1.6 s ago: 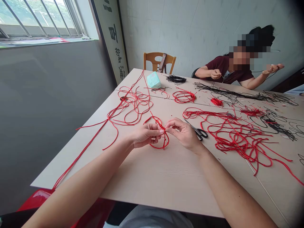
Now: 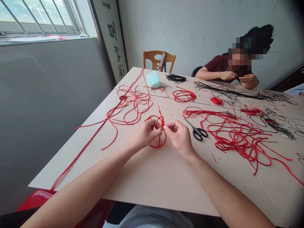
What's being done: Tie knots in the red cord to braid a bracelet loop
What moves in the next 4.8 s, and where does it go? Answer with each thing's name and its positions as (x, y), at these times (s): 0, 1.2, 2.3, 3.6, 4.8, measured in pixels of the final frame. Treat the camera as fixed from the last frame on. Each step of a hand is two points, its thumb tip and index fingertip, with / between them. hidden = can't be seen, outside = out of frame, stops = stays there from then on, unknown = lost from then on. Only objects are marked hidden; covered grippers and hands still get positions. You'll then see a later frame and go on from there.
left hand: (163, 129)/(160, 130) (162, 124)/(161, 125) (162, 125)/(163, 127) (160, 123)/(158, 124) (165, 127)/(163, 126)

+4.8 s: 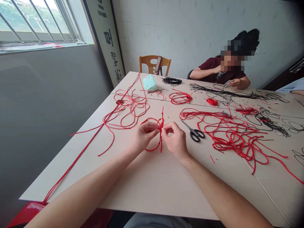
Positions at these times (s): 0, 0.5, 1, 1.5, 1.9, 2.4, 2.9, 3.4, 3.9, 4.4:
left hand: (162, 130)/(160, 129) (160, 128)/(158, 130) (152, 122)/(150, 125) (153, 121)/(153, 124) (160, 128)/(157, 132) (160, 130)/(161, 136) (164, 134)/(165, 138) (160, 128)/(160, 130) (159, 126)/(157, 131) (160, 128)/(156, 134)
right hand: (165, 129)/(165, 130) (164, 130)/(164, 130) (159, 134)/(158, 136) (165, 127)/(165, 129) (165, 127)/(165, 129) (170, 122)/(170, 124) (171, 121)/(172, 123) (166, 124)/(165, 126) (159, 130)/(159, 132) (160, 131)/(163, 128)

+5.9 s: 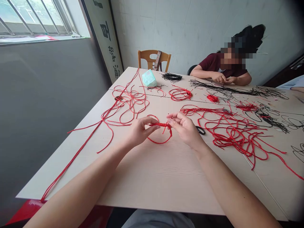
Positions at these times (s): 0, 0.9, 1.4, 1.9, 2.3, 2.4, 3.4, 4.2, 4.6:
right hand: (169, 120)/(168, 120) (168, 123)/(167, 127) (167, 124)/(167, 129) (165, 125)/(166, 130) (168, 124)/(165, 125) (168, 125)/(166, 125) (167, 132)/(167, 132) (162, 127)/(161, 126) (162, 126)/(162, 124)

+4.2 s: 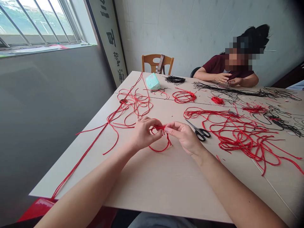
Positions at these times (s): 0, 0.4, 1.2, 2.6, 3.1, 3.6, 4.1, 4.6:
right hand: (165, 129)/(165, 129) (166, 129)/(165, 127) (170, 124)/(166, 125) (167, 128)/(166, 129) (167, 129)/(166, 131) (167, 127)/(167, 130) (168, 129)/(166, 129) (168, 130)/(166, 131)

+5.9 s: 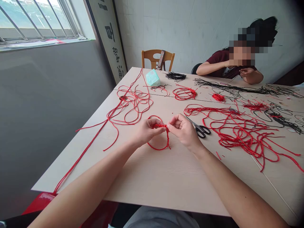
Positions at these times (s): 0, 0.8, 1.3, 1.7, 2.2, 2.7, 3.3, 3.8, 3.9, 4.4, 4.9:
right hand: (167, 125)/(172, 124) (168, 127)/(172, 124) (169, 126)/(173, 124) (167, 126)/(166, 125) (169, 129)/(166, 130) (169, 126)/(165, 126) stops

